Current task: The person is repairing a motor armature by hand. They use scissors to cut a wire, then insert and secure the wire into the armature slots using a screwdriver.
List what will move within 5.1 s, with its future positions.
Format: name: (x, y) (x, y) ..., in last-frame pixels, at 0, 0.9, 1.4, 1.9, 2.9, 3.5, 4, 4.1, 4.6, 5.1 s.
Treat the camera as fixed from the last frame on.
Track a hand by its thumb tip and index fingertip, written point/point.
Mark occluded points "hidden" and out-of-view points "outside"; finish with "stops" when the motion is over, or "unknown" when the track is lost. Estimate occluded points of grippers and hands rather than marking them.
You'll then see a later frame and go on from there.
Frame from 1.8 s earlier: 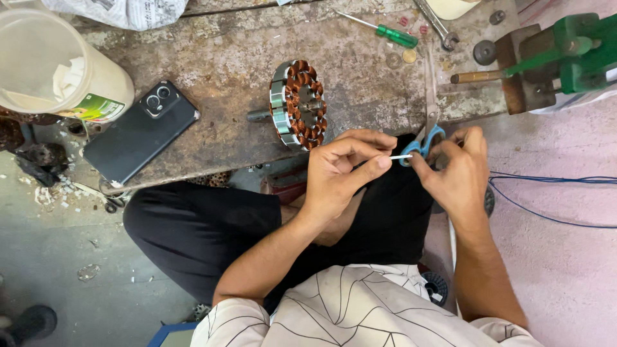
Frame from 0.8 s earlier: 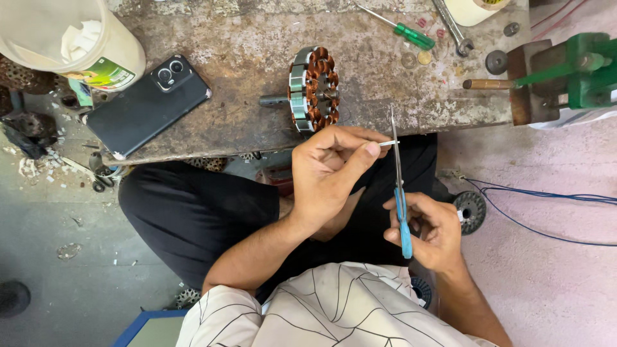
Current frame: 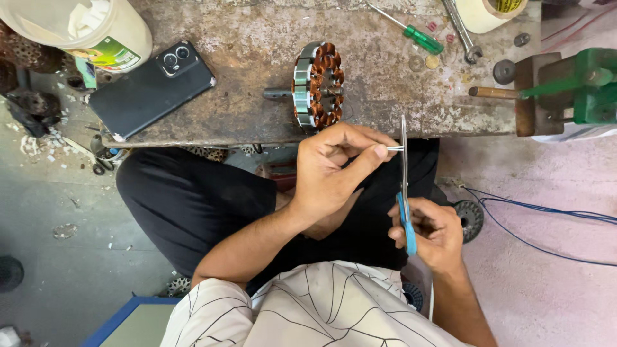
blue-handled scissors: (405, 191) (429, 176) (433, 164) (420, 154) (403, 162) (453, 99) (450, 89) stops
short white wire sleeve: (393, 149) (438, 130) (436, 111) (434, 92) (397, 116) (402, 176) (331, 161) (327, 159) (329, 105) (337, 101)
short white wire sleeve: (395, 147) (421, 131) (411, 76) (401, 77) (401, 77) (401, 77) (401, 77) (401, 77) (401, 77) hidden
left hand: (378, 149)/(376, 151) (427, 127)/(422, 129) (418, 75)/(428, 68) (428, 87)/(428, 89) (406, 115)/(407, 117) (395, 181)/(396, 171) (328, 168)/(325, 159) (323, 164)/(319, 155) (305, 118)/(283, 94) (306, 114)/(291, 96)
right hand: (390, 228)/(394, 212) (411, 215)/(414, 198) (413, 201)/(415, 188) (399, 194)/(407, 178) (384, 208)/(389, 187) (442, 134)/(465, 123) (337, 165)/(342, 150) (331, 163)/(335, 150) (340, 116)/(346, 108) (346, 113)/(353, 103)

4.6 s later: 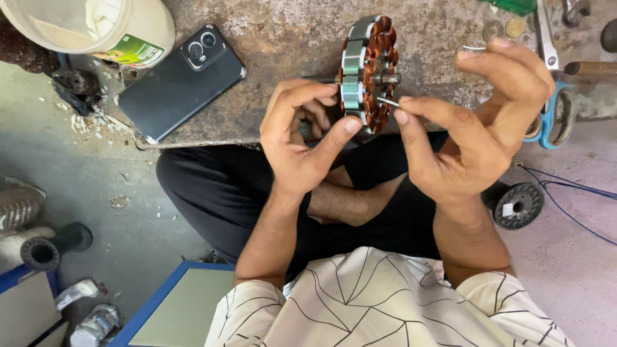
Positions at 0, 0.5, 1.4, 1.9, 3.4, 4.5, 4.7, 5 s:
short white wire sleeve: (389, 102) (401, 100) (378, 86) (377, 84) hidden hidden hidden hidden
left hand: (357, 119)/(333, 90) (359, 113)/(341, 89) (356, 112)/(327, 80) (357, 110)/(344, 86) (340, 99)/(344, 86) (324, 79)/(325, 69) (347, 104)/(328, 73) (374, 114)/(353, 76)
right hand: (401, 117)/(412, 108) (411, 115)/(422, 104) (376, 93)/(388, 80) (378, 87)/(391, 76) (391, 67)/(426, 9) (382, 88)/(412, 22) (411, 91)/(477, 22) (449, 65)/(467, 57)

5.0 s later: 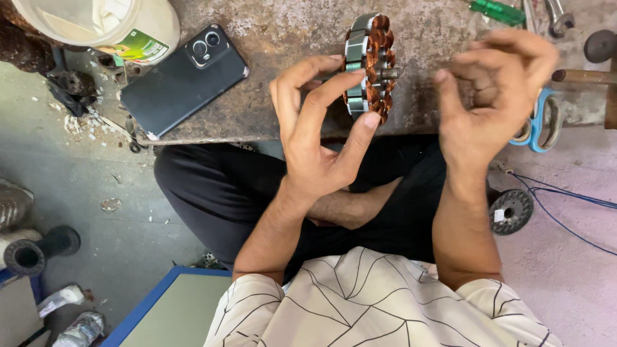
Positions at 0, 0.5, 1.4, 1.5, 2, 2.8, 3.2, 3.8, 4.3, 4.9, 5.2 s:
left hand: (375, 113)/(357, 76) (364, 116)/(340, 77) (370, 122)/(345, 96) (371, 127)/(356, 111) (352, 113)/(347, 105) (333, 100)/(325, 96) (339, 90)/(339, 80) (345, 94)/(347, 84) stops
right hand: (443, 71)/(460, 63) (465, 65)/(469, 53) (374, 102)/(380, 93) (376, 109)/(384, 95) (375, 106)/(385, 96) (405, 75)/(415, 73) (401, 81)/(413, 79) (396, 83)/(406, 82) (397, 82)/(407, 82) (393, 103)/(409, 64) (393, 92)/(400, 88)

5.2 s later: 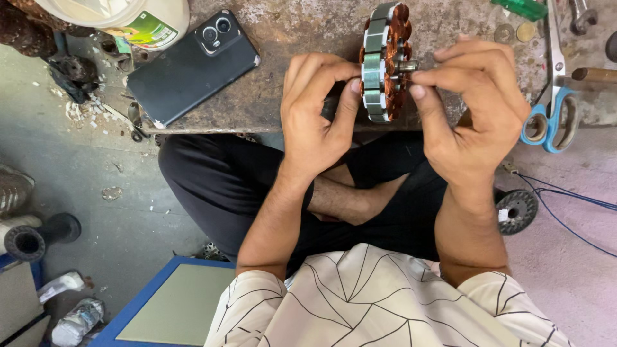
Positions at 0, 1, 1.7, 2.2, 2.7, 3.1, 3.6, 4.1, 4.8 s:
copper-wound motor armature: (386, 63) (388, 62) (391, 63) (393, 65) (415, 61) (409, 66) (404, 69) (406, 66) (401, 64)
short white wire sleeve: (497, 48) (497, 48) (492, 51) (490, 52) (493, 67) (497, 84) (425, 82) (423, 82) (420, 83)
left hand: (358, 81)/(359, 75) (359, 82)/(360, 65) (358, 81)/(357, 76) (295, 81)/(276, 67) (409, 118)/(398, 37) (410, 128)/(392, 33) (408, 130)/(390, 33) (413, 124)/(391, 33) (412, 121)/(389, 32)
right hand: (410, 81)/(418, 77) (403, 89)/(409, 81) (417, 100)/(425, 84) (497, 72)/(493, 59) (543, 46)/(558, 41) (485, 86)/(494, 85) (426, 90)/(436, 86) (418, 84)/(432, 78) (407, 91)/(422, 78)

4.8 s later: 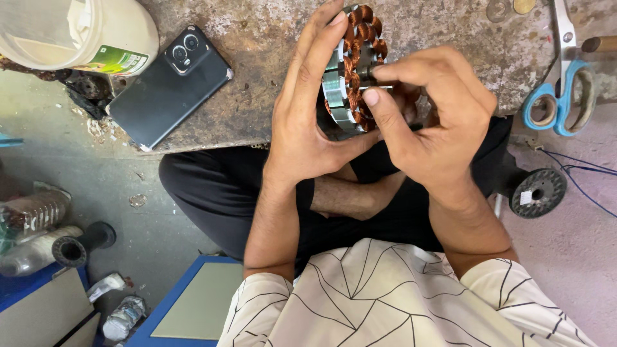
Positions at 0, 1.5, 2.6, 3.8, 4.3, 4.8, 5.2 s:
green-handled screwdriver: hidden hidden hidden hidden (462, 93) (450, 89) (439, 86)
short white wire sleeve: (376, 88) (380, 93) (363, 87) hidden hidden hidden hidden
left hand: (387, 120)/(336, 35) (397, 131)/(335, 36) (361, 131)/(336, 105) (346, 121)/(331, 96) (347, 121)/(334, 97) (351, 125)/(333, 109) (349, 127)/(332, 111)
right hand: (374, 92)/(387, 77) (369, 91)/(378, 89) (375, 89)/(379, 86) outside (513, 105)/(543, 79) (492, 90)/(518, 78) (483, 77)/(494, 62)

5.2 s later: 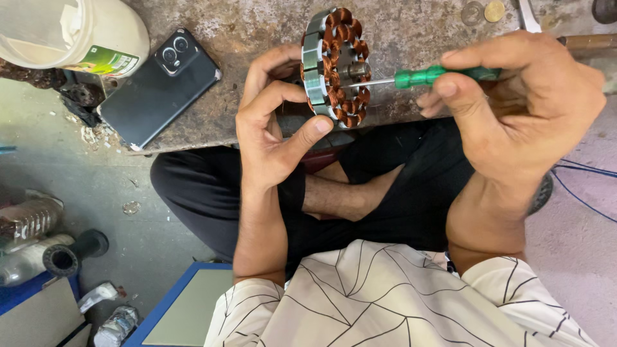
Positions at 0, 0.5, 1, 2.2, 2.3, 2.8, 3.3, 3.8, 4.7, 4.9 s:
green-handled screwdriver: (412, 79) (409, 76) (405, 77) hidden hidden hidden (492, 12) stops
left hand: (333, 123)/(317, 109) (333, 121)/(318, 105) (331, 123)/(316, 105) (332, 118)/(319, 96) (332, 117)/(319, 97) (332, 118)/(318, 89) (331, 117)/(317, 89) (332, 117)/(318, 91) (317, 117)/(278, 76) (325, 135)/(279, 106)
right hand: (453, 70)/(462, 56) (443, 73)/(447, 62) (436, 76)/(441, 60) (558, 334)/(530, 323) (562, 319)/(527, 310) (366, 90)/(376, 83) (355, 85)/(361, 75) (355, 81)/(364, 78) (381, 51)/outside (383, 82)/(394, 67)

